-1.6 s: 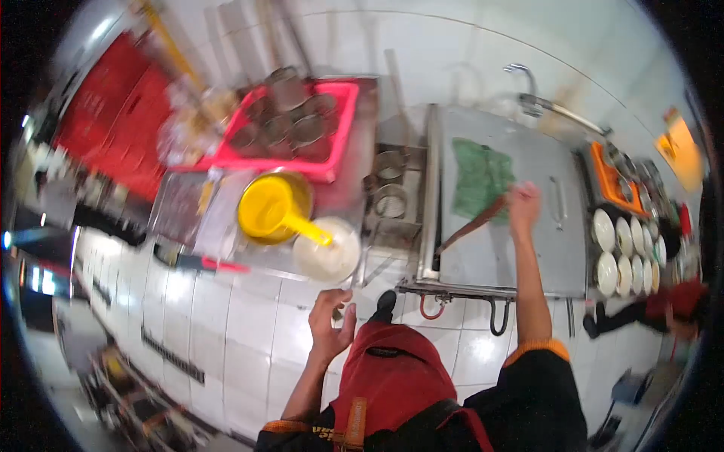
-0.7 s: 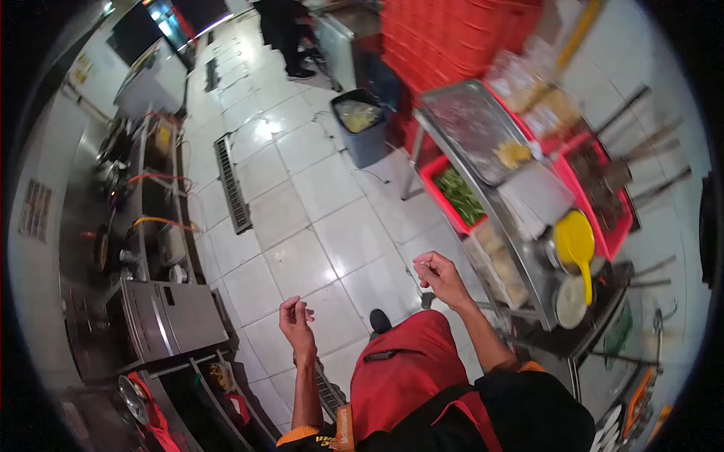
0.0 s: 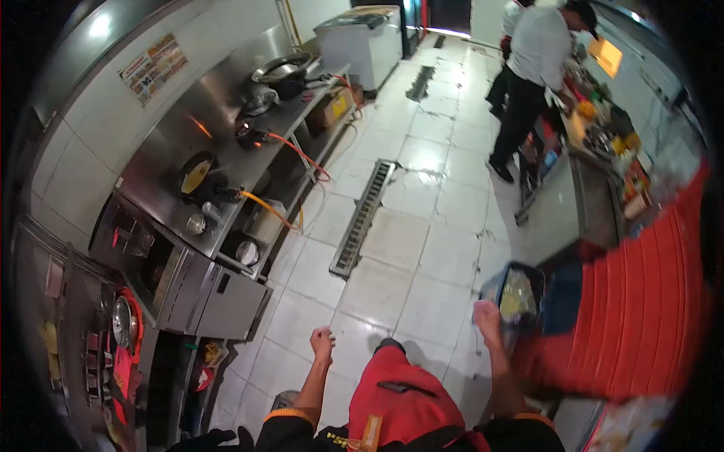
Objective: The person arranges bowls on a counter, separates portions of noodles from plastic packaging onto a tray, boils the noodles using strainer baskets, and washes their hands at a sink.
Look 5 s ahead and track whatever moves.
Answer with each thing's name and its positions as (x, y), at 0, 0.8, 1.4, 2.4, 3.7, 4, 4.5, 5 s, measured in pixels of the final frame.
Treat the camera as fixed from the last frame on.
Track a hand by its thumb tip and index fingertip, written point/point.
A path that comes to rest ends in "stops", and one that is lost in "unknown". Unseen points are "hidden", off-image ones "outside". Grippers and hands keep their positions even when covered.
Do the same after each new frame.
black faucet valve handle: hidden hidden hidden outside hidden (543, 22) stops
left hand: (328, 328)/(329, 328) (370, 129)/(369, 131) (377, 76)/(377, 79) (443, 19)/(445, 23) (541, 18)/(543, 18) (542, 18)/(542, 21) (543, 30)/(545, 33) (538, 44)/(537, 43)
right hand: (477, 305)/(477, 306) (484, 206)/(484, 209) (468, 90)/(469, 92) (472, 41)/(472, 42) (530, 30)/(531, 31) (539, 39)/(537, 40) (543, 42)/(542, 42) (542, 26)/(542, 28)

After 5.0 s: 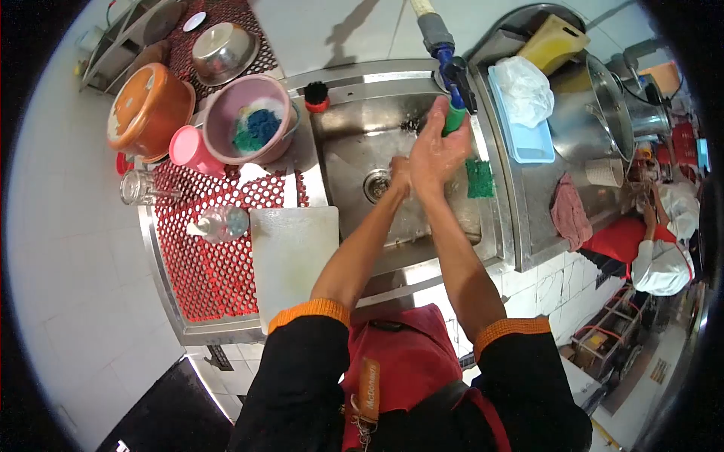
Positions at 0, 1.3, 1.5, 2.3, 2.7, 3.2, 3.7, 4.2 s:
green faucet hose: (454, 120) (480, 150) (476, 148) (465, 136) (458, 149) (463, 151) (469, 140) (465, 134)
left hand: (415, 157)/(420, 163) (414, 194)/(425, 194) (438, 189)/(455, 187) (439, 159)/(447, 166) (429, 64)/(438, 50) (418, 88)/(420, 64) (424, 200)/(436, 197) (415, 171)/(425, 170)
right hand: (443, 102)/(438, 112) (457, 119)/(467, 151) (452, 118)/(462, 150) (441, 115)/(447, 122) (434, 116)/(440, 146) (444, 116)/(447, 150) (445, 117)/(453, 141) (441, 110)/(451, 143)

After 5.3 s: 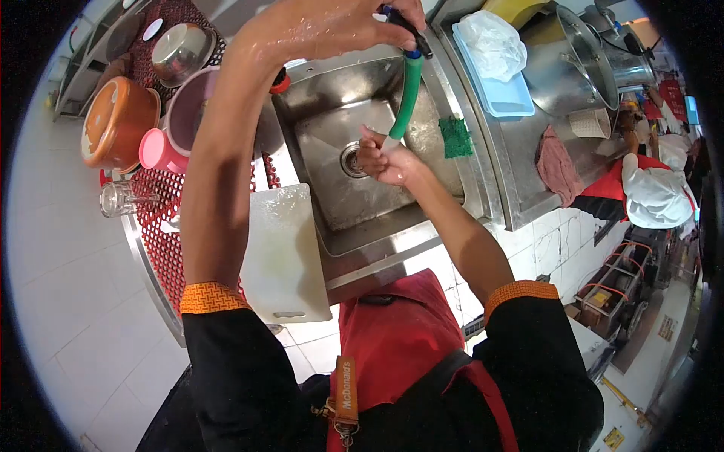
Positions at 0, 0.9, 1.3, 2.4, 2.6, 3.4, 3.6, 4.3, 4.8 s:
black faucet valve handle: (408, 31) (412, 16) hidden hidden hidden hidden hidden hidden hidden
left hand: (425, 37)/(428, 23) (382, 160)/(383, 155) (557, 348)/(577, 330) (590, 253)/(588, 249) (586, 237)/(585, 234) (667, 181)/(666, 182) (673, 170)/(672, 171) (646, 154)/(644, 154) (652, 149)/(650, 149)
right hand: (372, 123)/(380, 143) (441, 194)/(442, 175) (531, 294)/(531, 288) (578, 316)/(577, 318) (602, 294)/(600, 294) (628, 240)/(627, 242) (652, 209)/(651, 210) (651, 210)/(649, 211) (663, 159)/(662, 159)

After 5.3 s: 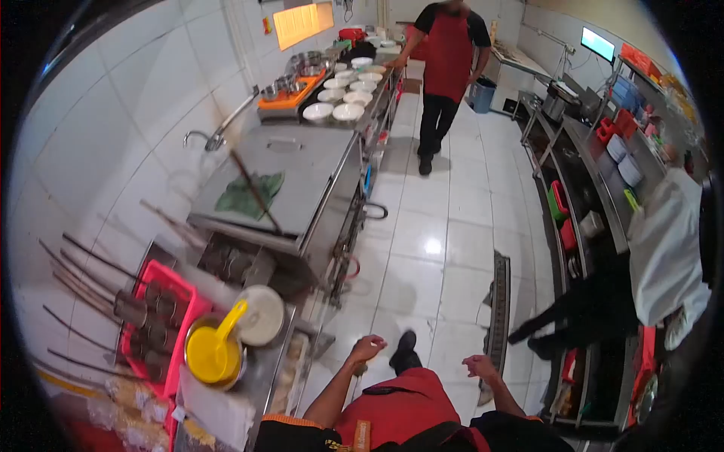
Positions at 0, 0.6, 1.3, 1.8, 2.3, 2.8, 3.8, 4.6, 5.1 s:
left hand: (387, 344)/(382, 341) (444, 199)/(443, 201) (428, 156)/(428, 160) (450, 145)/(451, 149) (461, 120)/(461, 122) (474, 116)/(475, 119) (431, 68)/(432, 70) (381, 40)/(379, 43) (374, 42)/(371, 44)
right hand: (464, 360)/(465, 365) (436, 174)/(435, 177) (485, 95)/(484, 99) (516, 27)/(507, 24) (518, 35)/(513, 32) (488, 43)/(485, 41) (420, 42)/(418, 44) (396, 45)/(393, 47) (398, 41)/(395, 43)

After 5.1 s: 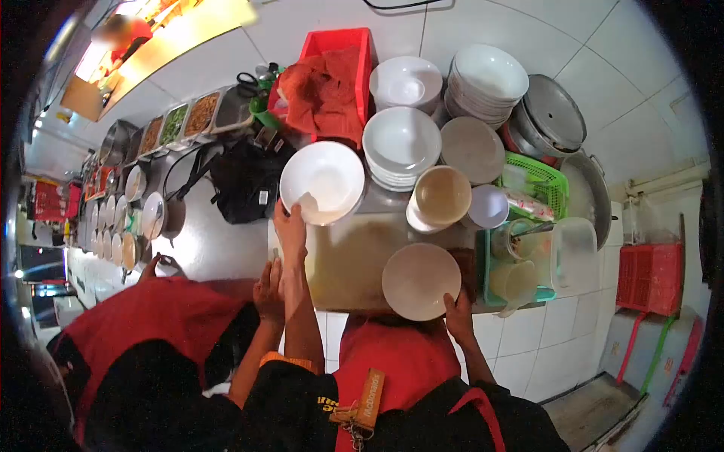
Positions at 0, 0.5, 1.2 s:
white ceramic bowl: (421, 281) (380, 271) (378, 274)
left hand: (296, 203)/(291, 193) (299, 201)/(294, 191) (281, 247)/(297, 242)
right hand: (449, 294)/(451, 281) (403, 272)/(419, 257) (346, 183)/(344, 184)

